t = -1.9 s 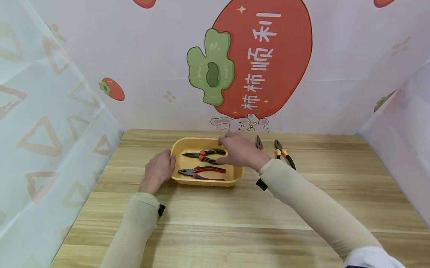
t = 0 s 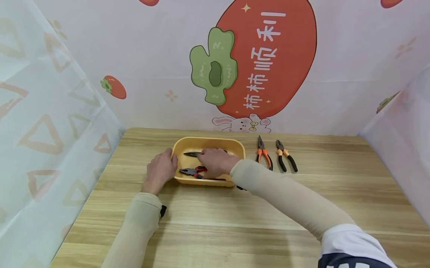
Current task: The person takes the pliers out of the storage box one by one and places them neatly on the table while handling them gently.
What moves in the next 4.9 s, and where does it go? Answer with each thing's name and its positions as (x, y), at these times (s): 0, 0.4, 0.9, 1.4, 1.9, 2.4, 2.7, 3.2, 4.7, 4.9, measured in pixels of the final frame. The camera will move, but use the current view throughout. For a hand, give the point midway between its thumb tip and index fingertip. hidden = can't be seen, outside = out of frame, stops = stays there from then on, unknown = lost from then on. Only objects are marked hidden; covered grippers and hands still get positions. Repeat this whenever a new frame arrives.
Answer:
red and black combination pliers: (198, 173) (198, 173) (199, 173) (200, 173) (201, 173) (200, 173) (202, 173) (203, 169) (206, 157) (207, 156)
right hand: (198, 171) (199, 171) (201, 173) (204, 174) (202, 173) (202, 173) (204, 173) (206, 171) (210, 160) (212, 160)

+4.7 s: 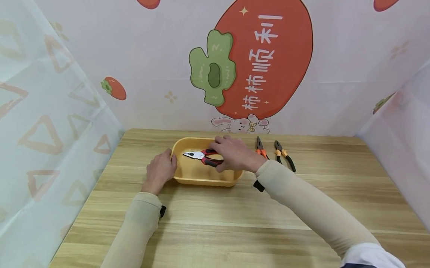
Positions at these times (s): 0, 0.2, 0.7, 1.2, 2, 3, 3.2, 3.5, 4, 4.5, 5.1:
red and black combination pliers: (205, 157) (206, 156) (212, 152) (223, 149) (238, 147) (258, 144) (262, 143) (270, 143) (279, 143) (286, 143) (296, 144)
right hand: (209, 160) (211, 159) (216, 157) (226, 154) (241, 152) (262, 150) (267, 149) (274, 150) (282, 150) (290, 150) (297, 152)

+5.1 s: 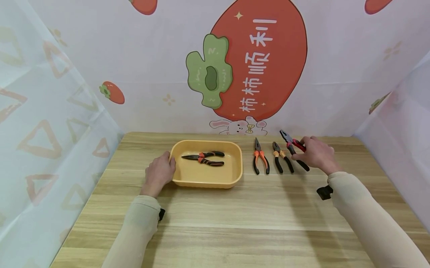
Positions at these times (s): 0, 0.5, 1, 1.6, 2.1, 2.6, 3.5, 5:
red and black combination pliers: (293, 145) (297, 147) (299, 149) (298, 151) stops
right hand: (295, 153) (298, 157) (300, 160) (299, 162) (299, 162) (298, 164) (298, 165) (293, 150)

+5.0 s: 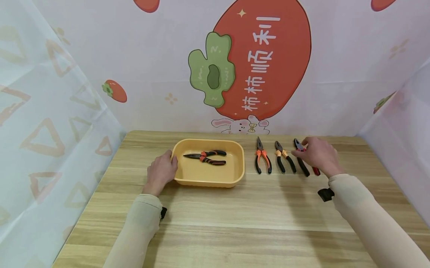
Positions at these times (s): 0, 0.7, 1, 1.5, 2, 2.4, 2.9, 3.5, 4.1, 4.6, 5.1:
right hand: (296, 149) (282, 150) (276, 148) (268, 148) (260, 148) (251, 148) (238, 147) (225, 148) (214, 149) (209, 153) (207, 154)

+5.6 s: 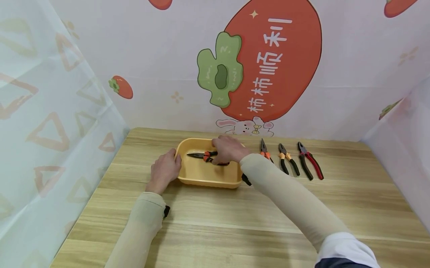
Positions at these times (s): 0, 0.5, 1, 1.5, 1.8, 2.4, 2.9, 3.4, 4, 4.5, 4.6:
right hand: (209, 155) (208, 157) (209, 159) (209, 160) (211, 160) stops

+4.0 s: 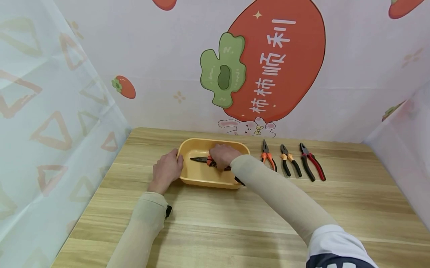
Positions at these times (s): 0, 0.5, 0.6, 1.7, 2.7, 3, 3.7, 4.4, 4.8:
black needle-nose pliers with orange accents: (211, 161) (211, 160) (211, 159) (215, 155) (236, 150) (243, 150) (259, 151) (280, 150) (289, 150)
right hand: (214, 165) (215, 163) (215, 163) (217, 160) (239, 155) (246, 156) (262, 157) (282, 156) (291, 157)

